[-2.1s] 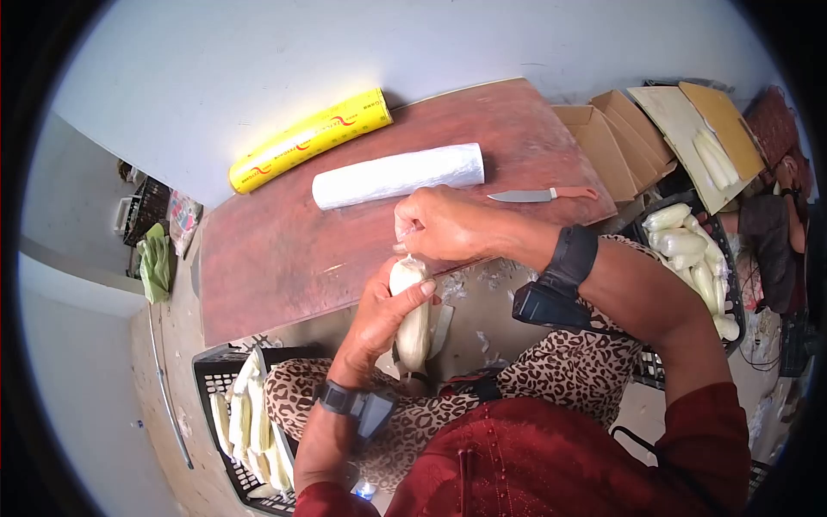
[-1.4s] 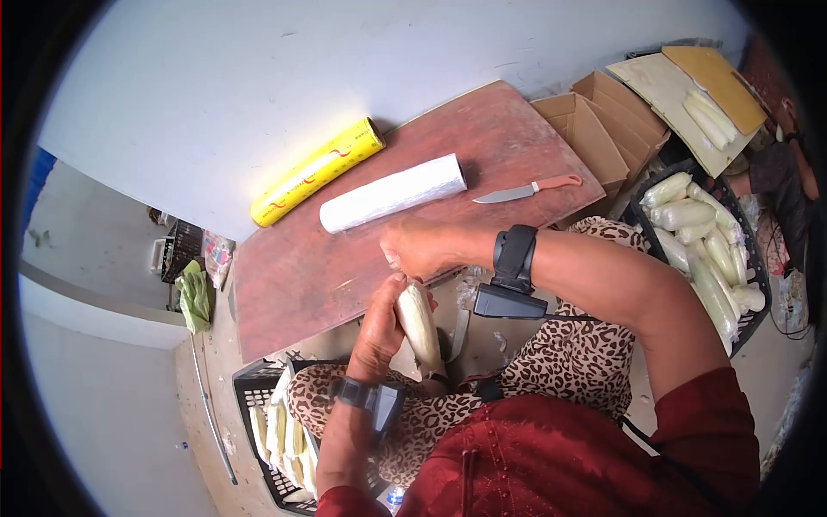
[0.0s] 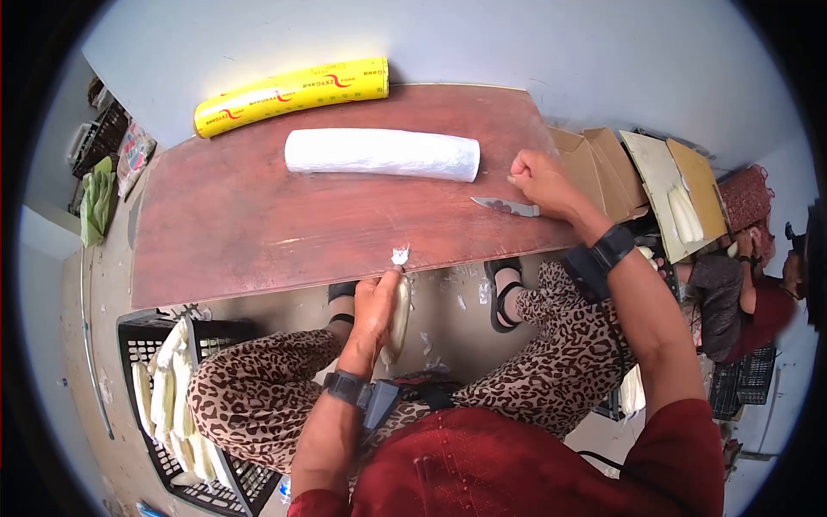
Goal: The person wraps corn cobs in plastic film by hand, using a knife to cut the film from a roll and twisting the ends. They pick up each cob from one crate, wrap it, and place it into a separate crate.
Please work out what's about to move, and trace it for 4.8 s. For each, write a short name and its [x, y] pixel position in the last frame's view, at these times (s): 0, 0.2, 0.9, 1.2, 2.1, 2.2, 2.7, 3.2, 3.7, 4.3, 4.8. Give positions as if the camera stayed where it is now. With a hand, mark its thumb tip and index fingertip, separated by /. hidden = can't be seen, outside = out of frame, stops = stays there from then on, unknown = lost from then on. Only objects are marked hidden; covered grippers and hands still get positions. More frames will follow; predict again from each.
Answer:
orange-handled knife: [521, 209] [519, 209] [501, 224] [439, 247] [422, 258] [423, 258] [414, 260] [410, 263] [455, 274] [419, 246] [402, 251]
left hand: [395, 266]/[406, 279] [397, 267]/[406, 283] [395, 271]/[405, 284] [396, 265]/[406, 277] [394, 271]/[407, 280] [394, 271]/[406, 279] [394, 269]/[408, 274] [395, 268]/[405, 279] [391, 274]/[395, 279] [411, 288]/[411, 293] [422, 294]/[418, 289]
right hand: [511, 180]/[519, 175] [537, 209]/[543, 197] [515, 241]/[523, 229] [451, 259]/[457, 246] [445, 274]/[452, 266] [445, 275]/[451, 267] [437, 277]/[445, 268] [449, 283]/[446, 276] [491, 293]/[487, 284] [428, 272]/[441, 263] [409, 284]/[422, 279]

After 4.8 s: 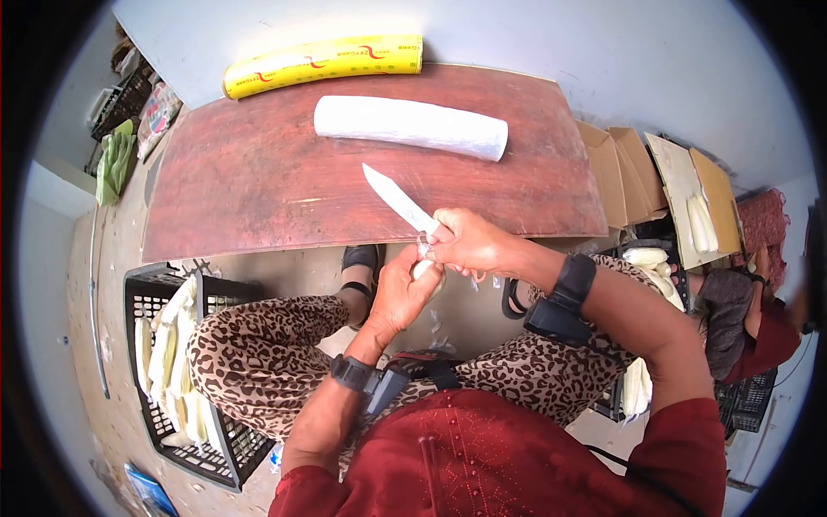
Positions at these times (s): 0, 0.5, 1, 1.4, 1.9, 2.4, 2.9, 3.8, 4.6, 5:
wrapped pale corn cob: [423, 271] [415, 290] [390, 275] [388, 284] [355, 292] [390, 318] [274, 317] [173, 414] hidden hidden
orange-handled knife: [421, 221] [436, 214] [415, 236] [409, 240] [416, 252] [423, 243] [399, 180] [410, 177] [544, 125] [555, 171]
left hand: [439, 264]/[434, 259] [397, 244]/[418, 252] [327, 230]/[354, 226] [310, 246]/[337, 242] [281, 256]/[297, 257] [382, 354]/[361, 314] [267, 384]/[232, 333] [204, 418]/[187, 414] [297, 221]/[272, 161] [437, 249]/[432, 221]
right hand: [426, 251]/[439, 247] [454, 236]/[459, 228] [419, 284]/[424, 263] [424, 304]/[422, 269] [432, 320]/[422, 284] [452, 317]/[429, 277] [378, 236]/[388, 209] [405, 210]/[408, 201] [544, 142]/[550, 145] [563, 190]/[563, 178]

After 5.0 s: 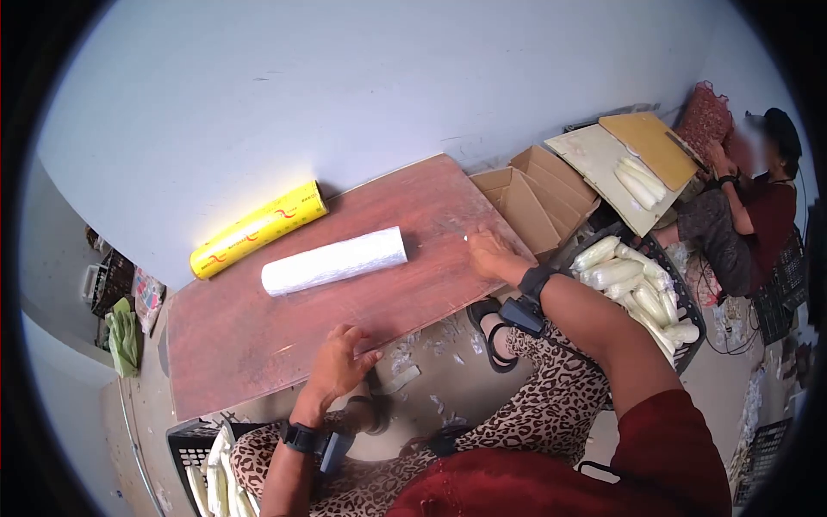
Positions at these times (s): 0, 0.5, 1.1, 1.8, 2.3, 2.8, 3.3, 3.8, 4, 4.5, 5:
husked pale corn cob: [634, 189] [634, 189] [634, 189] [633, 185] [632, 190] [581, 138] [351, 242] [358, 266] [362, 265] [360, 251] [359, 247]
left hand: [379, 355]/[369, 336] [379, 354]/[371, 337] [385, 351]/[370, 335] [384, 350]/[371, 331] [384, 349]/[370, 331] [387, 351]/[372, 336] [320, 320]/[318, 321] [292, 294]/[296, 297] [293, 296]/[294, 297] [292, 307]/[291, 308] [302, 292]/[302, 296]
right hand: [478, 251]/[475, 240] [471, 251]/[473, 237] [611, 207]/[624, 194] [635, 199]/[653, 188] [632, 202]/[648, 198] [592, 153]/[575, 146] [355, 276]/[344, 248] [364, 295]/[355, 275] [368, 293]/[360, 274] [363, 278]/[356, 256] [361, 274]/[354, 250]

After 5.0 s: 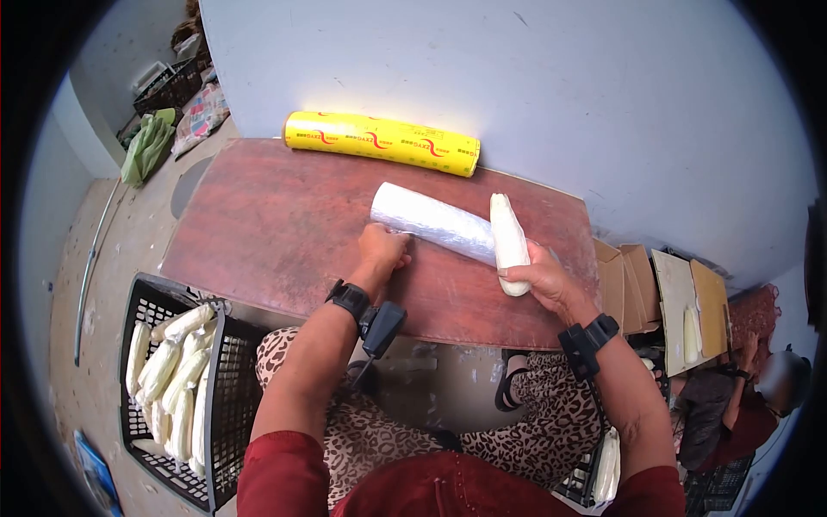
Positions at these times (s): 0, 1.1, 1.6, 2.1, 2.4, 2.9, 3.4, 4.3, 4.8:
husked pale corn cob: [509, 244] [518, 235] [520, 231] [534, 233] [533, 235] [529, 239] [538, 259] [549, 240] [537, 257]
left hand: [404, 236]/[400, 239] [399, 225]/[398, 230] [377, 239]/[376, 242] [371, 248]/[371, 251] stops
right hand: [504, 273]/[497, 241] [508, 261]/[507, 236] [510, 257]/[509, 232] [525, 258]/[520, 233] [526, 261]/[519, 234] [524, 266]/[517, 236] [537, 285]/[524, 257] [546, 265]/[533, 240] [539, 279]/[523, 253]

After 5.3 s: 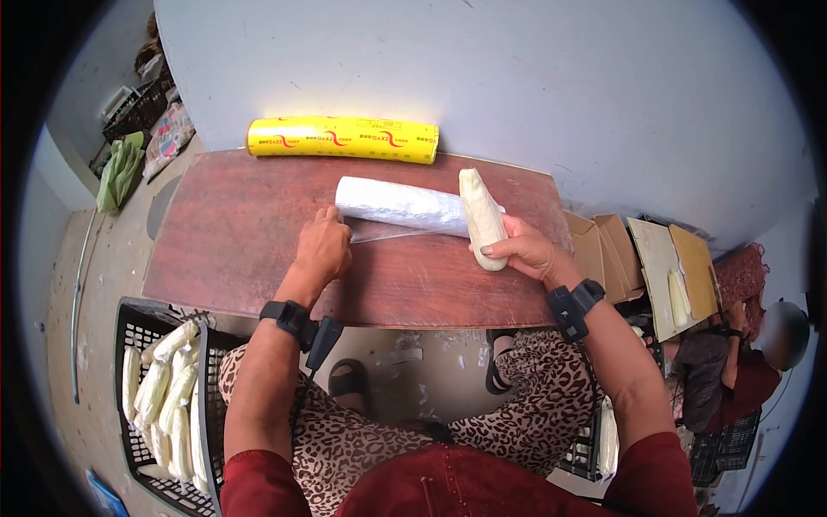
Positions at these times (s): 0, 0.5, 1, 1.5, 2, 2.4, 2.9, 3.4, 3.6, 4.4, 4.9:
husked pale corn cob: [483, 220] [416, 249] [454, 260] [478, 255] [495, 210] [511, 168] [548, 94] [553, 301] [528, 340] [525, 370] [493, 336]
white roll of clear plastic film: [417, 207] [423, 208] [422, 208] [422, 208] [431, 199] [434, 196] [456, 176] [468, 201] [462, 205] [466, 227] [466, 227]
left hand: [339, 244]/[343, 243] [340, 242]/[341, 242] [339, 243]/[341, 243] [340, 236]/[341, 235] [344, 192]/[340, 192] [354, 148]/[359, 142] [377, 97]/[383, 98] [399, 317]/[399, 314] [392, 345]/[392, 342] [393, 358]/[391, 356] [396, 361]/[393, 358]
right hand: [486, 250]/[471, 217] [439, 276]/[426, 242] [483, 273]/[467, 252] [506, 271]/[490, 244] [518, 236]/[508, 204] [540, 200]/[524, 167] [574, 131]/[565, 97] [577, 314]/[564, 290] [557, 337]/[540, 327] [551, 368]/[537, 358] [526, 349]/[504, 321]

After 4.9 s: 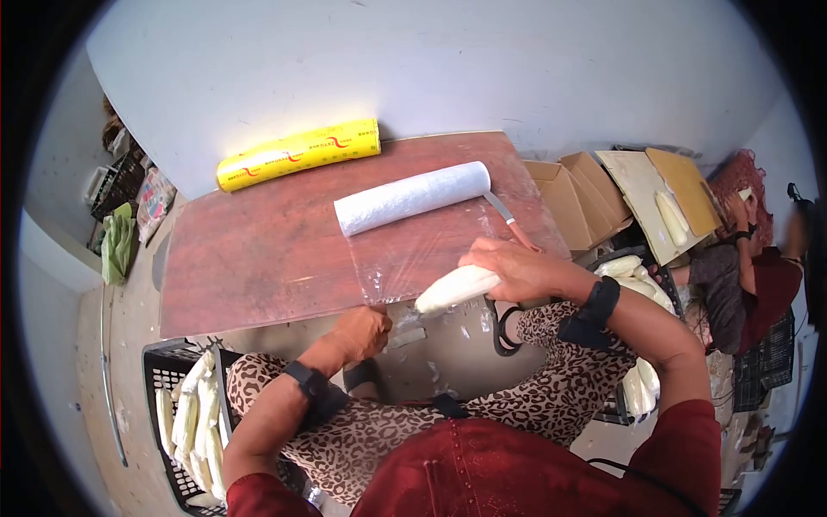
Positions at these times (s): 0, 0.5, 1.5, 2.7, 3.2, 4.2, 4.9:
husked pale corn cob: [457, 288] [428, 279] [414, 241] [428, 273] stops
left hand: [382, 336]/[380, 334] [378, 340]/[380, 336] [379, 341]/[380, 338] [378, 332]/[380, 330] [372, 325]/[373, 326] [373, 312]/[375, 314] [370, 275]/[363, 277]
right hand: [495, 294]/[464, 271] [452, 286]/[438, 260] [436, 257]/[411, 239] [440, 319]/[430, 256] [447, 323]/[433, 259] [464, 285]/[436, 264] [460, 282]/[440, 261]

